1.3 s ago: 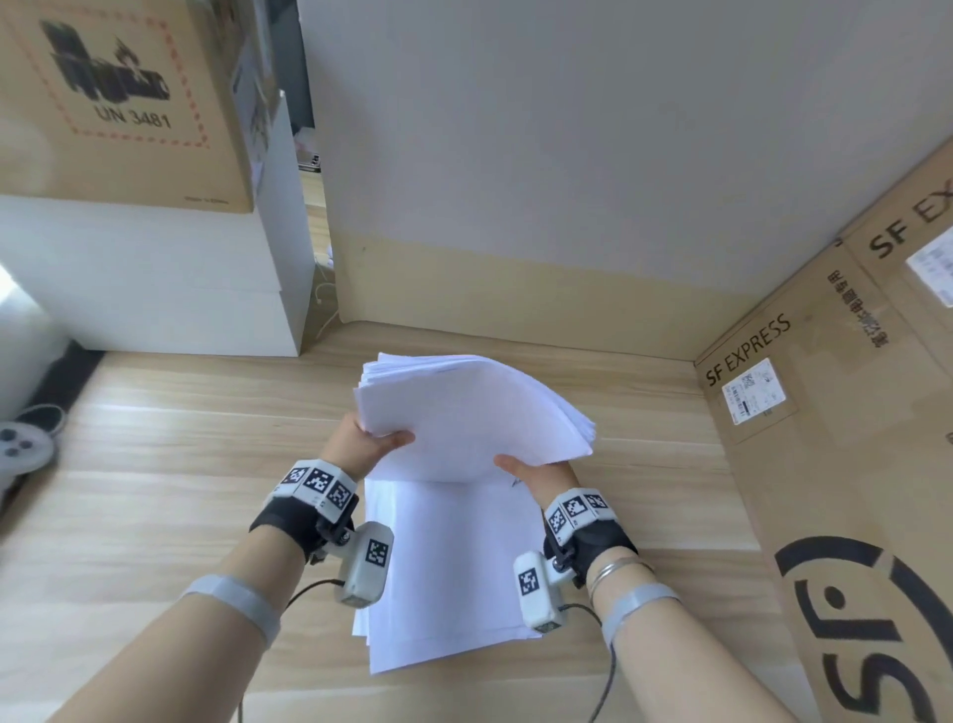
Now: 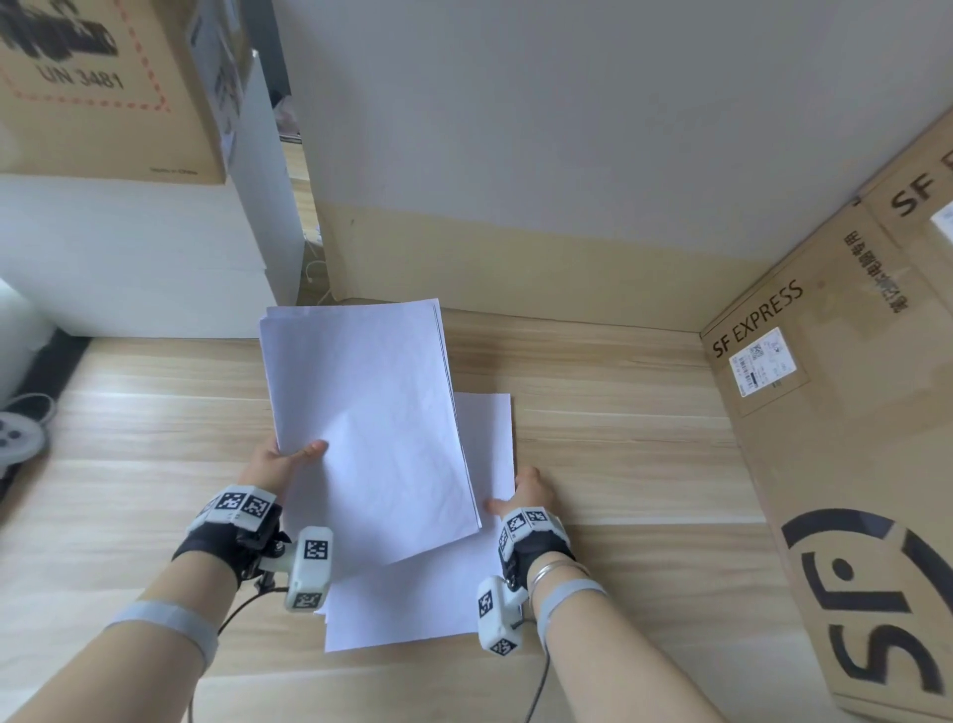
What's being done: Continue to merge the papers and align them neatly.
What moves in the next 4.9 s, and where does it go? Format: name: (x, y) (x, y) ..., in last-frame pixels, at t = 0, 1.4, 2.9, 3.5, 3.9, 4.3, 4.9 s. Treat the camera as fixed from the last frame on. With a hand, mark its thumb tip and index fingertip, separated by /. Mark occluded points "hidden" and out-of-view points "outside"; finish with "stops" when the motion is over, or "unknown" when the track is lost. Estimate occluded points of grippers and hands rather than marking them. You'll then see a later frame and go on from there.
stack of white paper: (369, 440) (387, 445) (392, 443) (392, 434) (452, 410) (487, 338) (476, 384)
stack of white paper: (439, 559) (529, 502) (535, 489) (543, 392) hidden hidden hidden
left hand: (326, 444)/(316, 447) (345, 445)/(329, 448) (352, 447)/(340, 449) (359, 441)/(347, 441) (382, 407)/(393, 412) (416, 357)/(404, 334) (431, 327)/(425, 249)
right hand: (492, 502)/(521, 485) (586, 498)/(591, 480) (609, 475)/(618, 469) (609, 394)/(608, 387) (515, 413)/(535, 391) (539, 371)/(546, 353) (541, 337)/(570, 293)

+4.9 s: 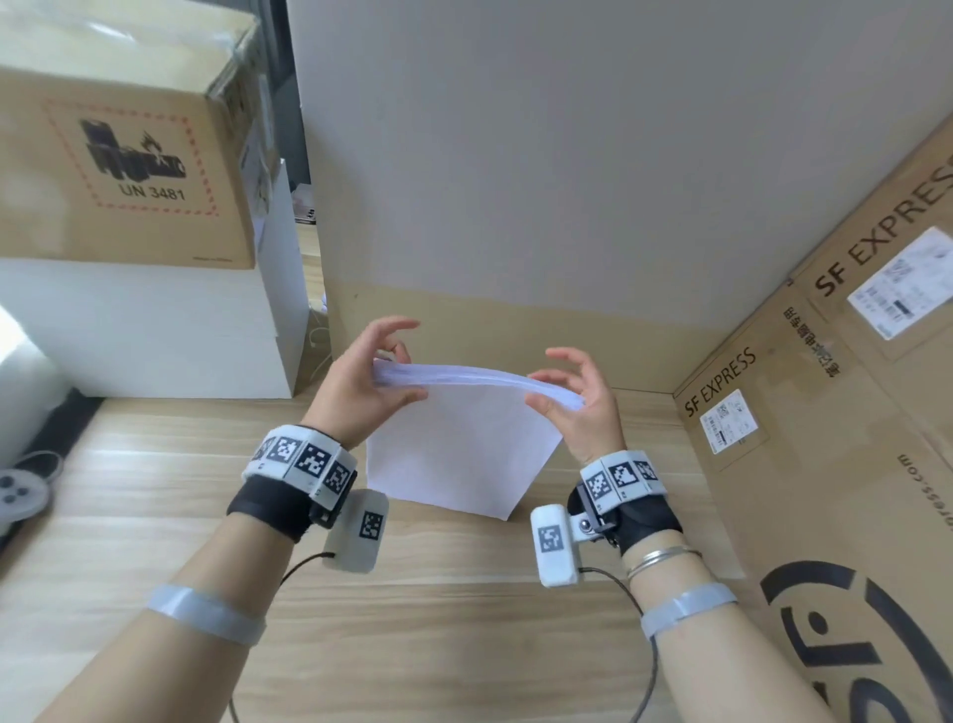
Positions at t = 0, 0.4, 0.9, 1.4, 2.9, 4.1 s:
stack of white paper: (465, 440) (469, 452) (473, 456) (468, 442) (477, 430) (496, 459)
left hand: (426, 390)/(423, 326) (448, 388)/(471, 364) (442, 398)/(459, 385) (419, 405)/(417, 379) (429, 463)/(415, 458) (441, 479)/(424, 461)
right hand: (522, 399)/(545, 361) (488, 409)/(491, 396) (490, 421)/(495, 410) (528, 417)/(525, 399) (511, 479)/(526, 479) (551, 489)/(559, 480)

